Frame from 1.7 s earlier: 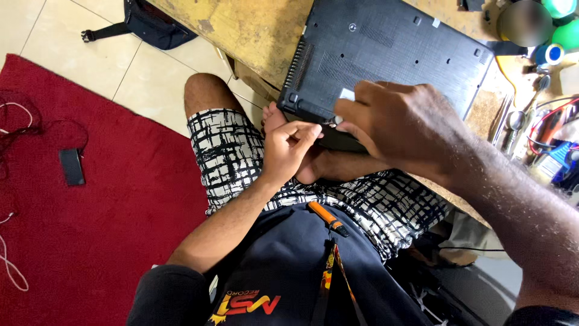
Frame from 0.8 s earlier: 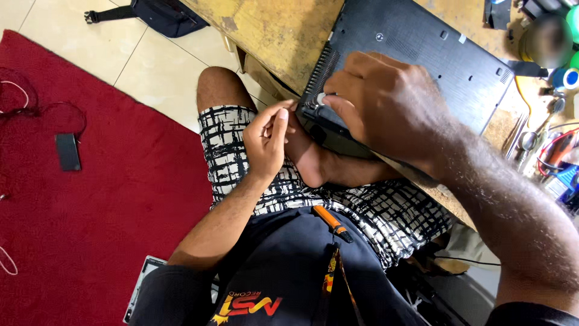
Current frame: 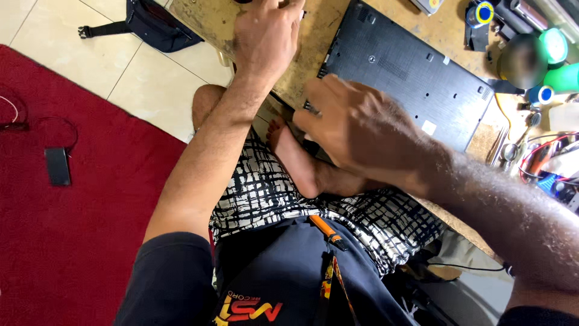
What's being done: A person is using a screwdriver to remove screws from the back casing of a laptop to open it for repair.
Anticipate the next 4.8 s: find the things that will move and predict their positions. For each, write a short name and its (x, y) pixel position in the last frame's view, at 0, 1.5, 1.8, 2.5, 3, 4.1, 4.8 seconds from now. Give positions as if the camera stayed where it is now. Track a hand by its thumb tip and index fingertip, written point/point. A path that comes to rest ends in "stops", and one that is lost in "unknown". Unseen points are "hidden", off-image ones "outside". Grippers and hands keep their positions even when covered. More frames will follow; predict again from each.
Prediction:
silver precision screwdriver: (310, 108) (318, 124) (328, 114) (380, 54) (364, 48) (355, 50) (367, 50)
left hand: (293, 16)/outside (299, 140)/(299, 121) (296, 126)/(305, 116) (299, 12)/(298, 15) (301, 1)/outside (367, 56)/(358, 29) (344, 68)/(338, 53)
right hand: (304, 128)/(318, 131) (310, 113)/(342, 134) (336, 117)/(338, 113) (375, 47)/(385, 50) (363, 41)/(391, 40) (380, 39)/(338, 20) (370, 56)/(372, 42)

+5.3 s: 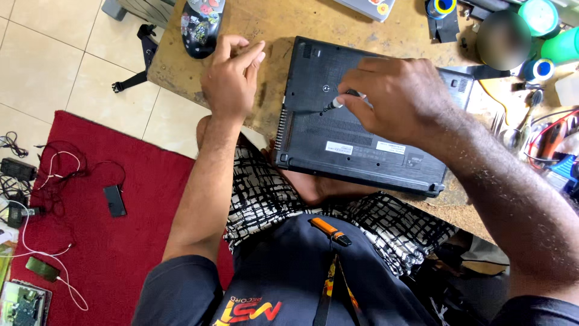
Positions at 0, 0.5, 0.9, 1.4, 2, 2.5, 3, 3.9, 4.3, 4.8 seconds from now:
black laptop: (371, 118) (371, 118) (371, 118) (371, 118) (371, 118) (371, 118) (371, 118) (371, 118) (371, 116) (359, 134)
silver precision screwdriver: (346, 99) (335, 111) (326, 102) (332, 96) (321, 109) (332, 106) (382, 135) (423, 116) (443, 161) (419, 188)
left hand: (263, 53)/(260, 42) (257, 48)/(258, 38) (257, 50)/(255, 37) (281, 76)/(281, 58) (320, 120)/(316, 103) (318, 114)/(317, 111) (271, 58)/(257, 56) (257, 43)/(255, 35) (277, 155)/(294, 162) (278, 164)/(285, 163)
right hand: (342, 96)/(345, 94) (333, 113)/(359, 109) (339, 112)/(320, 105) (355, 115)/(319, 102) (330, 115)/(318, 93) (339, 113)/(334, 107) (375, 133)/(378, 132) (415, 113)/(419, 115) (456, 166)/(454, 164) (439, 194)/(436, 192)

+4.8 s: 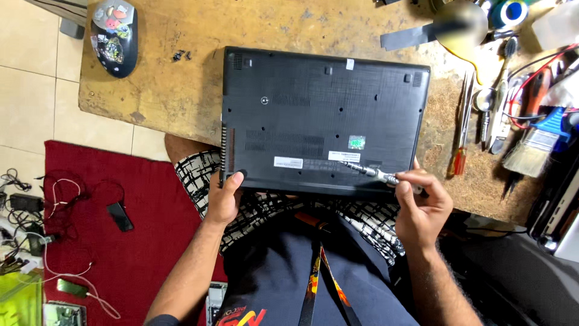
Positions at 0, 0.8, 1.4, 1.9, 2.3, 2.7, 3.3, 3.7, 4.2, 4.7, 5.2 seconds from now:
silver precision screwdriver: (382, 176) (370, 142) (356, 146) (342, 138) (337, 142) (351, 141) (356, 132) (357, 135) (373, 125) (364, 136) (349, 136)
left hand: (239, 170)/(247, 168) (235, 144)/(246, 149) (353, 146)/(350, 141) (349, 151)/(346, 141) (351, 143)/(338, 132) (338, 152)/(338, 131) (337, 138)/(337, 129) (336, 139)/(337, 128) (337, 132)/(334, 132) (326, 129)/(337, 121) (325, 134)/(337, 126)
right hand: (403, 180)/(401, 178) (372, 131)/(381, 138) (351, 150)/(353, 145) (344, 157)/(336, 144) (344, 159)/(347, 128) (361, 152)/(358, 147) (362, 141)/(355, 139) (369, 147)/(352, 136) (397, 126)/(372, 134) (365, 139)/(374, 140) (363, 139)/(359, 144)

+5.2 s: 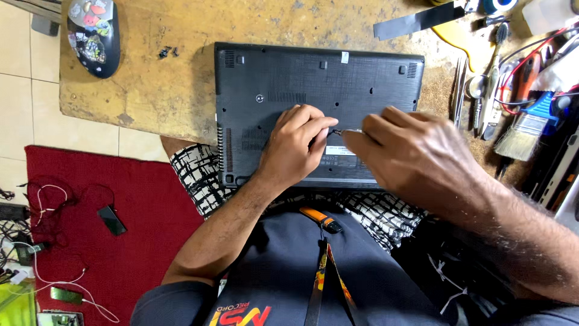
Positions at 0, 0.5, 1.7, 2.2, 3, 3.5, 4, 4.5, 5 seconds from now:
silver precision screwdriver: (349, 132) (364, 135) (364, 133) (352, 135) (366, 132) (369, 129) (371, 124) (338, 134) (312, 110)
left hand: (324, 131)/(335, 122) (332, 138)/(336, 122) (325, 135)/(335, 122) (324, 136)/(337, 124) (319, 135)/(335, 121) (305, 127)/(331, 118) (337, 130)/(334, 127) (315, 119)/(318, 127) (176, 68)/(166, 67)
right hand: (363, 135)/(360, 140) (380, 138)/(358, 141) (367, 132)/(368, 131) (366, 136)/(356, 134) (377, 138)/(372, 131) (373, 128)/(375, 122) (388, 116)/(386, 112) (346, 149)/(342, 139) (311, 118)/(317, 106)

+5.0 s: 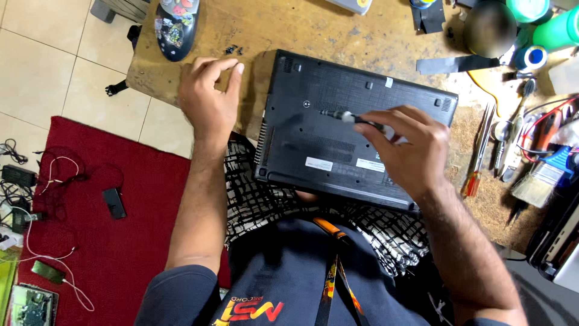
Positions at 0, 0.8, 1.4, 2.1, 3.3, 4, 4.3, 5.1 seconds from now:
silver precision screwdriver: (358, 120) (312, 97) (309, 91) (307, 91) (309, 98) (318, 92) (319, 39) (267, 44)
left hand: (240, 65)/(233, 62) (232, 46)/(223, 37) (261, 56)/(243, 20) (241, 48)/(243, 34) (291, 98)/(298, 85) (293, 100)/(299, 87) (266, 82)/(276, 73) (257, 81)/(259, 57)
right hand: (355, 127)/(363, 117) (315, 97)/(329, 95) (310, 103)/(303, 94) (326, 104)/(301, 93) (313, 114)/(311, 87) (320, 92)/(317, 88) (308, 35)/(318, 36) (263, 24)/(280, 31)

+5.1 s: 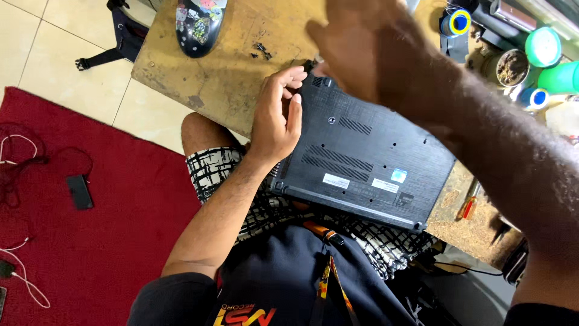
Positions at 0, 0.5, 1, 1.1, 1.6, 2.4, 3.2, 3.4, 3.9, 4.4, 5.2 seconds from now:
silver precision screwdriver: (318, 61) (324, 53) (324, 54) (324, 58) (324, 53) (328, 45) (387, 63) (392, 67) (364, 74) (367, 75) (372, 75)
left hand: (295, 95)/(301, 70) (297, 96)/(302, 69) (296, 94)/(303, 70) (297, 94)/(304, 69) (297, 93)/(304, 68) (309, 76)/(306, 61) (291, 53)/(279, 55) (273, 55)/(269, 52) (275, 54)/(269, 43) (372, 74)/(369, 67) (377, 76)/(368, 65)
right hand: (319, 39)/(335, 50) (344, 47)/(331, 37) (344, 54)/(329, 48) (328, 48)/(323, 35) (336, 50)/(325, 32) (329, 63)/(327, 32) (383, 55)/(389, 56) (387, 62)/(394, 63) (387, 70)/(371, 62) (380, 55)/(382, 63) (359, 95)/(366, 69)

